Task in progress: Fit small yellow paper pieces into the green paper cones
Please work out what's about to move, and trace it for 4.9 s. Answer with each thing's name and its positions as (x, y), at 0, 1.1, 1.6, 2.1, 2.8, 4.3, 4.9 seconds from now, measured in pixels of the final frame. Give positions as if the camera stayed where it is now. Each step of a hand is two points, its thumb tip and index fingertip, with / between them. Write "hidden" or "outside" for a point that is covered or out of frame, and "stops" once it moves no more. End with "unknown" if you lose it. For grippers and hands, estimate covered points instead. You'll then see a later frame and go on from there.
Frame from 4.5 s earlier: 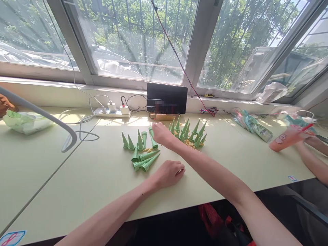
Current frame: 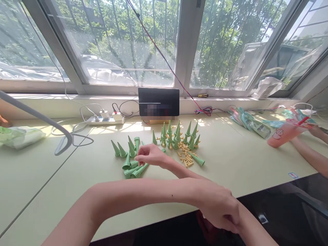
green paper cone: (165, 152) (162, 154) (162, 157) (158, 151) (166, 159) (154, 150) (156, 149)
right hand: (135, 158)/(138, 159) (165, 158)/(162, 152) (165, 152)/(163, 149) (165, 152)/(165, 153) (161, 155)/(157, 154) (165, 149)/(162, 148) (164, 152)/(163, 148)

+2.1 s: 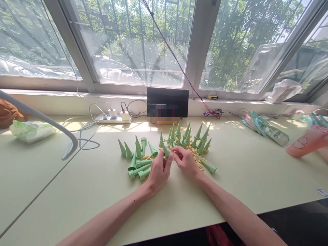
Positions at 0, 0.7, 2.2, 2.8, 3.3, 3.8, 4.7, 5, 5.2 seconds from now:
green paper cone: (166, 152) (175, 161) (162, 151) (164, 151) (166, 151) (168, 152) (169, 150) (174, 151) (176, 152)
small yellow piece: hidden hidden (171, 149) (171, 152) (171, 157) (170, 157) hidden hidden hidden
left hand: (171, 157)/(170, 159) (177, 167)/(173, 173) (160, 148)/(165, 152) (164, 150)/(165, 158) (166, 151)/(166, 159) (168, 152)/(168, 159) (166, 152)/(170, 160) (168, 154)/(177, 157) (169, 155)/(178, 162)
right hand: (173, 154)/(173, 155) (168, 157)/(164, 156) (174, 151)/(171, 150) (173, 154)/(172, 150) (175, 155)/(173, 152) (173, 155)/(171, 154) (168, 156)/(172, 144) (169, 157)/(168, 144) (170, 156)/(166, 145)

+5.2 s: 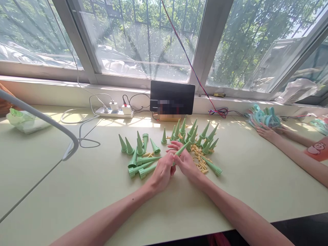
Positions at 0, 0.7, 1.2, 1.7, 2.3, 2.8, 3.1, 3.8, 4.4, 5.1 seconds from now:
green paper cone: (180, 150) (172, 152) (171, 153) (175, 155) (183, 159) (184, 158) (183, 159) (189, 158) (185, 157) (182, 159)
left hand: (173, 153)/(181, 162) (165, 150)/(176, 154) (164, 150)/(176, 155) (170, 151)/(174, 163) (179, 156)/(178, 174) (178, 156)/(180, 171) (177, 155)/(180, 172) (167, 151)/(172, 158) (179, 163)/(166, 175) (174, 159)/(172, 175)
right hand: (174, 155)/(169, 143) (179, 148)/(166, 156) (177, 149)/(165, 155) (175, 150)/(167, 145) (174, 149)/(161, 155) (174, 150)/(164, 158) (174, 150)/(166, 158) (186, 146)/(173, 151) (180, 146)/(174, 161) (177, 149)/(171, 163)

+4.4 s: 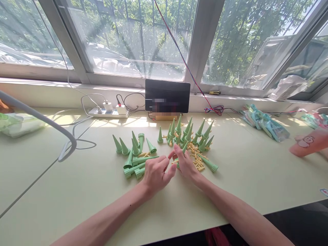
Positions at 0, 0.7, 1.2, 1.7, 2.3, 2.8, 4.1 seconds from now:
green paper cone: (180, 155) (178, 158) (177, 159) (175, 159) (174, 158) (173, 163) (171, 158)
left hand: (174, 162)/(162, 174) (170, 158)/(168, 174) (170, 155)/(164, 173) (170, 154)/(160, 169) (169, 155)/(168, 163) (169, 156)/(165, 170) (167, 154)/(161, 170)

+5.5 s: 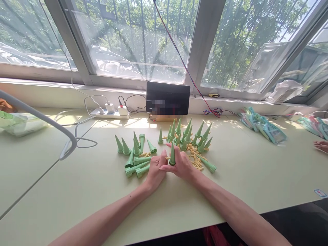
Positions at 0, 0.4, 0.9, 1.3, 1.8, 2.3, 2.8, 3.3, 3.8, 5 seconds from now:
green paper cone: (172, 155) (173, 153) (172, 156) (171, 159) (172, 164) (171, 159) (173, 156) (174, 154) (175, 153) (174, 157)
left hand: (167, 150)/(160, 168) (167, 150)/(161, 167) (165, 151)/(160, 169) (166, 153)/(163, 170) (169, 158)/(167, 171) (166, 155)/(161, 170) (167, 153)/(159, 169) (167, 155)/(160, 168) (166, 155)/(162, 169) (169, 156)/(170, 173)
right hand: (160, 167)/(165, 144) (168, 157)/(165, 145) (172, 151)/(165, 147) (171, 148)/(161, 154) (167, 152)/(169, 167) (172, 153)/(163, 152) (163, 161)/(165, 149) (167, 157)/(165, 150) (169, 155)/(165, 153) (175, 148)/(164, 152)

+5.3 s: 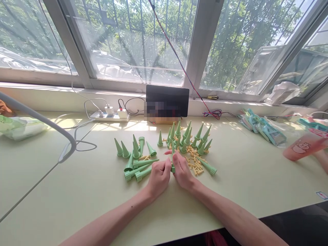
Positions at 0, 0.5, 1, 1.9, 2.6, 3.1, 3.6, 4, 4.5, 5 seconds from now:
green paper cone: (173, 160) (172, 162) (173, 163) (174, 162) (173, 159) (173, 158) (171, 154) (169, 153) (170, 153) (171, 156)
left hand: (170, 159)/(163, 174) (168, 158)/(166, 176) (167, 158)/(164, 171) (170, 159)/(168, 170) (171, 159)/(170, 172) (169, 158)/(166, 172) (171, 154)/(162, 167) (172, 154)/(161, 166) (171, 153)/(162, 167) (170, 154)/(165, 168)
right hand: (175, 153)/(165, 155) (172, 152)/(163, 156) (168, 157)/(169, 165) (170, 156)/(161, 154) (172, 155)/(164, 148) (172, 155)/(165, 147) (168, 159)/(162, 148) (169, 158)/(162, 147) (171, 154)/(163, 146) (172, 152)/(164, 147)

